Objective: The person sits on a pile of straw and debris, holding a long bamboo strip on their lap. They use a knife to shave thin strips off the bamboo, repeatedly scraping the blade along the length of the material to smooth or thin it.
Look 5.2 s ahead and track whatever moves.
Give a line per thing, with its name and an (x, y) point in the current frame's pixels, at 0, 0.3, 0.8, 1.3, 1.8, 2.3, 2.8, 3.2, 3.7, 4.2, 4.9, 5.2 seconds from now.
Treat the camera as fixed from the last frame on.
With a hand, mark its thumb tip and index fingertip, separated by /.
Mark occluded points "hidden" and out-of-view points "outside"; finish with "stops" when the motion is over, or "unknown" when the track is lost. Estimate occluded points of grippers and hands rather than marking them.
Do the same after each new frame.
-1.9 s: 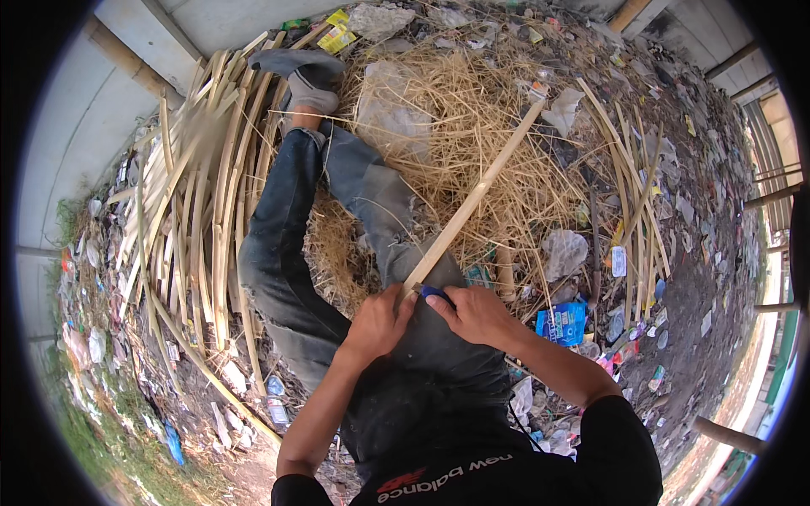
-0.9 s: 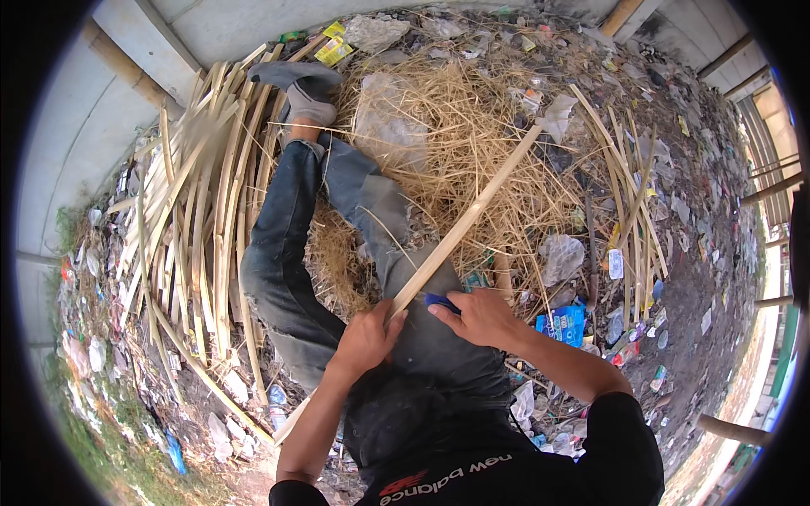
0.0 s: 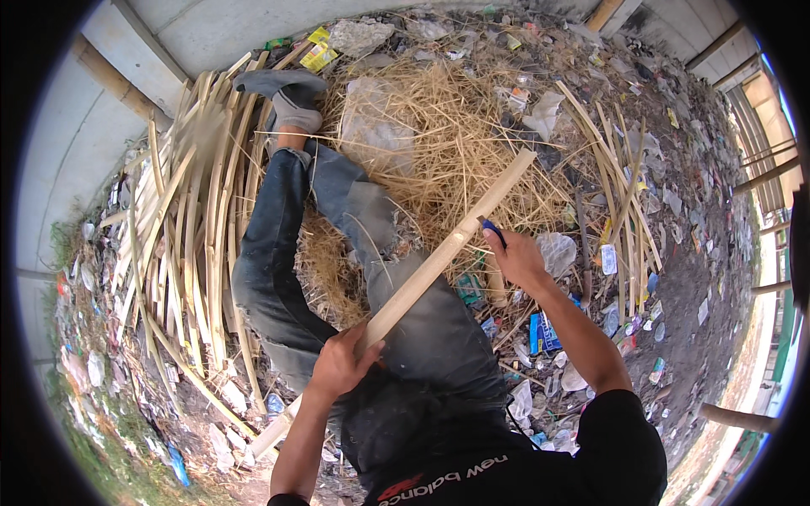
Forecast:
long bamboo strip: (395, 309) (392, 304) (398, 310) (398, 311) (400, 309) (386, 327) (402, 320) (403, 313) (402, 311) (402, 311) (391, 318) (384, 324)
blue utility knife: (492, 231) (489, 233) (458, 284) (460, 275) (457, 278) (595, 176) (527, 214) (514, 238) (509, 250) (451, 300) (523, 225) (502, 242)
left hand: (381, 345)/(367, 326) (367, 358)/(359, 341) (370, 360)/(364, 348) (371, 359)/(369, 348) (366, 356)/(363, 344) (334, 390)/(332, 378) (363, 377)/(340, 354) (392, 347)/(385, 312) (391, 343)/(384, 313) (391, 342)/(383, 312) (377, 354)/(363, 323) (368, 361)/(352, 333)
right hand: (475, 247)/(485, 257) (477, 244)/(488, 257) (453, 285)/(468, 290) (452, 285)/(470, 287) (456, 271)/(477, 276) (571, 170)/(577, 197) (529, 211)/(509, 203) (516, 248)/(504, 229) (514, 260)/(501, 252) (455, 303)/(470, 303) (518, 231)/(525, 245) (509, 244)/(517, 254)

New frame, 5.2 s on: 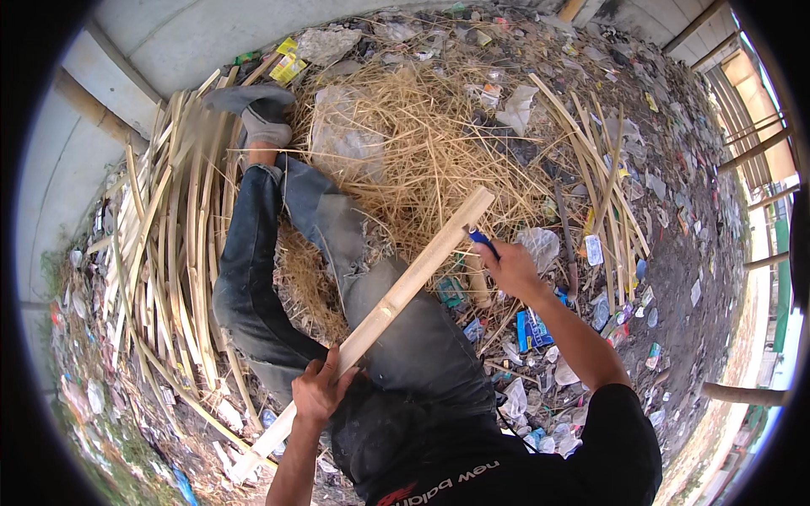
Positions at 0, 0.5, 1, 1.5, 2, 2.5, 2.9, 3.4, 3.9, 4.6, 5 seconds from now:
long bamboo strip: (367, 333) (373, 331) (385, 320) (375, 337) (341, 388) (350, 352) (352, 338) (367, 324) (381, 314) (341, 381) (346, 364)
blue utility knife: (482, 242) (498, 229) (427, 314) (415, 322) (458, 260) (492, 250) (477, 309) (477, 264) (419, 303) (537, 199) (463, 263)
left hand: (354, 371)/(335, 343) (372, 356)/(349, 320) (391, 339)/(379, 306) (378, 358)/(364, 326) (334, 420)/(319, 391) (351, 376)/(336, 346) (354, 359)/(341, 328) (373, 344)/(359, 312) (386, 332)/(375, 301) (335, 409)/(321, 383) (341, 390)/(328, 368)
right hand: (488, 243)/(498, 253) (493, 237)/(496, 248) (420, 320)/(439, 327) (407, 329)/(433, 332) (459, 261)/(471, 280) (473, 266)/(490, 266) (460, 323)/(463, 312) (473, 272)/(476, 280) (411, 308)/(431, 314) (530, 200)/(530, 220) (465, 262)/(463, 269)

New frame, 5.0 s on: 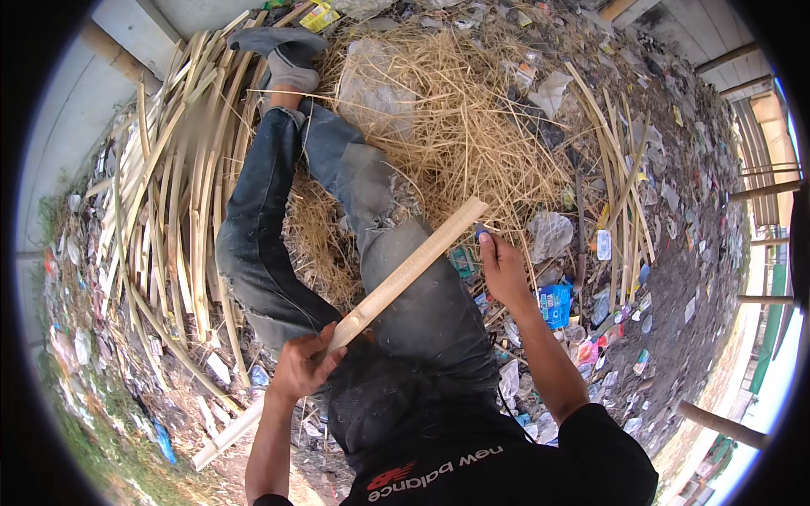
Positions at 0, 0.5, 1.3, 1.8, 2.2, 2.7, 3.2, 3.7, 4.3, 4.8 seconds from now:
long bamboo strip: (351, 326) (348, 324) (349, 320) (360, 309) (371, 299) (394, 281) stops
blue utility knife: (482, 234) (477, 225) (468, 226) (464, 236) (457, 226) (427, 271) (474, 218) (442, 249) (456, 216) (453, 241)
left hand: (343, 353)/(331, 329) (342, 348)/(330, 332) (338, 344)/(329, 331) (355, 326)/(347, 312) (373, 313)/(366, 299) (396, 291)/(384, 282) (398, 301)/(378, 282) (397, 299)/(377, 283) (396, 290)/(382, 280) (400, 299)/(381, 274)
right hand: (485, 233)/(480, 240) (476, 224)/(478, 249) (469, 224)/(466, 254) (464, 236)/(464, 260) (448, 236)/(448, 249) (418, 270)/(435, 279) (479, 215)/(474, 235) (449, 242)/(455, 246) (450, 226)/(456, 240) (453, 236)/(450, 259)

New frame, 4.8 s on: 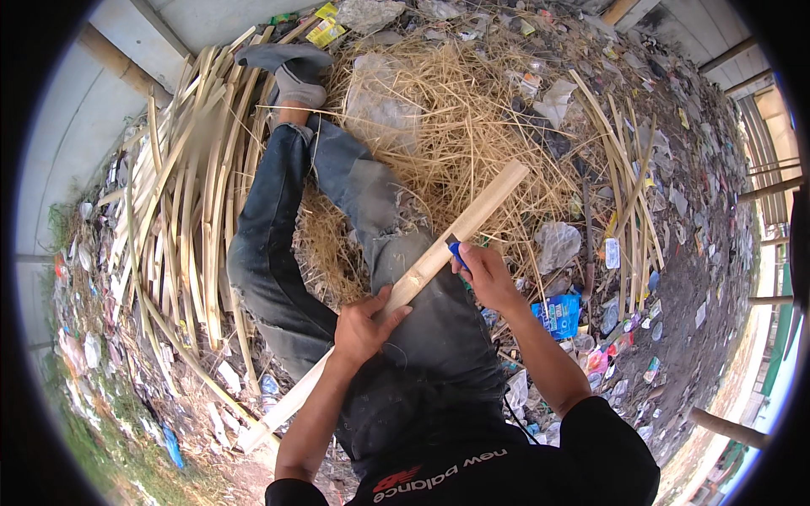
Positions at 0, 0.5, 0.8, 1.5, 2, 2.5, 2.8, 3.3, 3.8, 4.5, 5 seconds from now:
long bamboo strip: (399, 296) (394, 299) (366, 317) (383, 314) (396, 307) (392, 308) (400, 299) (400, 302) (374, 331) (390, 312) (377, 330)
blue utility knife: (458, 254) (439, 291) (527, 226) (473, 249) (443, 289) (502, 215) (424, 299) (428, 296) (571, 186) (467, 253) (519, 221)
left hand: (406, 311)/(388, 286) (401, 317)/(383, 286) (365, 339)/(347, 311) (380, 330)/(377, 321) (387, 315)/(386, 338) (386, 312)/(380, 339) (394, 308)/(384, 339) (391, 309)/(382, 342) (364, 334)/(371, 353) (385, 325)/(384, 320) (369, 345)/(369, 336)
right hand: (457, 249)/(455, 272) (436, 294)/(453, 293) (515, 224)/(520, 241) (465, 255)/(478, 263) (435, 294)/(453, 297) (481, 224)/(489, 242) (419, 304)/(444, 308) (424, 299)/(448, 301) (548, 184)/(556, 207) (460, 259)/(478, 266) (510, 218)/(519, 238)

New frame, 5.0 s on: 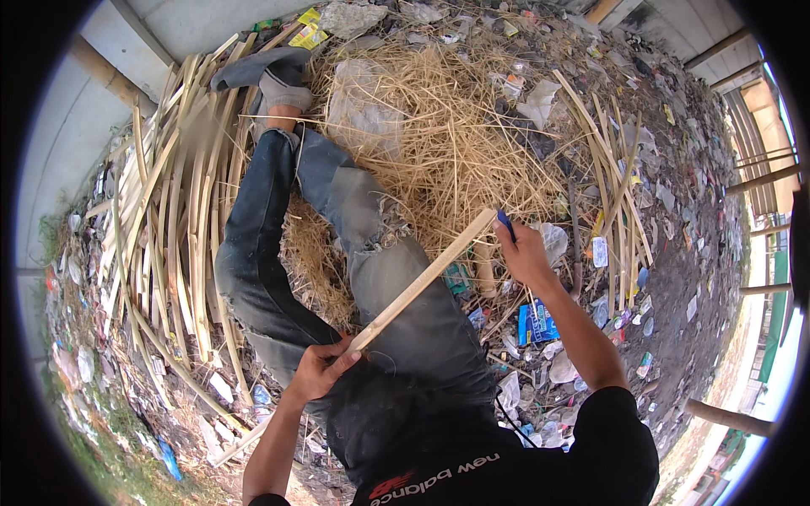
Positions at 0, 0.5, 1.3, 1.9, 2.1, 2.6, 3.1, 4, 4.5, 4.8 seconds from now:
long bamboo strip: (366, 336) (365, 334) (382, 316) (391, 308) (388, 308) (347, 356) (380, 320) (371, 337) (378, 326) (368, 336)
blue utility knife: (505, 223) (494, 217) (446, 279) (420, 299) (415, 301) (538, 220) (411, 315) (472, 263) (441, 277) (521, 208)
left hand: (358, 352)/(358, 342) (363, 349)/(359, 335) (389, 329)/(372, 304) (388, 322)/(379, 314) (384, 322)/(376, 315) (326, 379)/(324, 373) (366, 336)/(365, 331) (365, 351)/(357, 339) (370, 343)/(362, 336) (359, 350)/(350, 343)
right hand: (496, 220)/(506, 240) (477, 230)/(489, 246) (440, 286)/(454, 292) (412, 307)/(429, 310) (408, 310)/(428, 314) (531, 223)/(536, 251) (410, 318)/(432, 320) (461, 270)/(471, 282) (435, 285)/(452, 288) (510, 212)/(515, 233)

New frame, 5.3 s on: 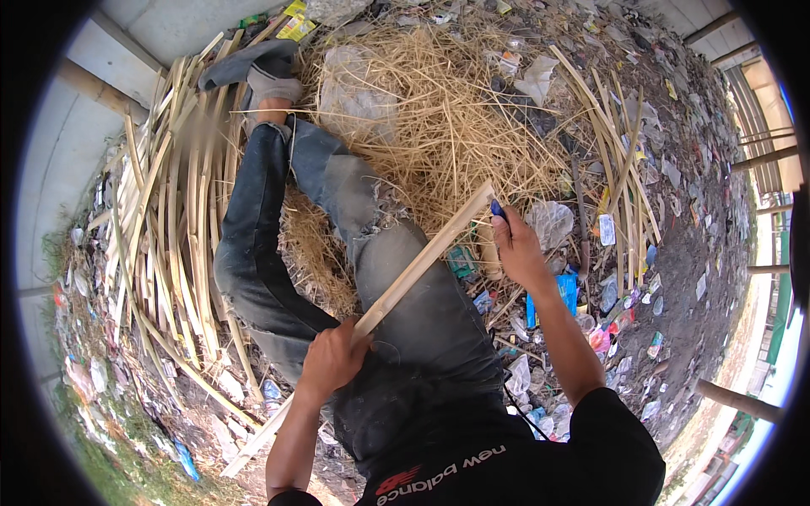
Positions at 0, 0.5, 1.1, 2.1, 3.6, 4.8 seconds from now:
long bamboo strip: (368, 323) (381, 310) (370, 319) (363, 302) (99, 242) (387, 297)
blue utility knife: (497, 211) (424, 287) (486, 229) (491, 226) (415, 250) (509, 196)
left hand: (367, 339)/(353, 325) (373, 324)/(366, 318) (370, 331)/(358, 322) (303, 310)/(305, 300) (79, 358)/(80, 315) (353, 342)/(350, 317)
right hand: (495, 217)/(499, 220) (414, 301)/(433, 298) (476, 230)/(481, 239) (470, 226)/(473, 226) (390, 263)/(392, 258) (500, 163)/(493, 166)

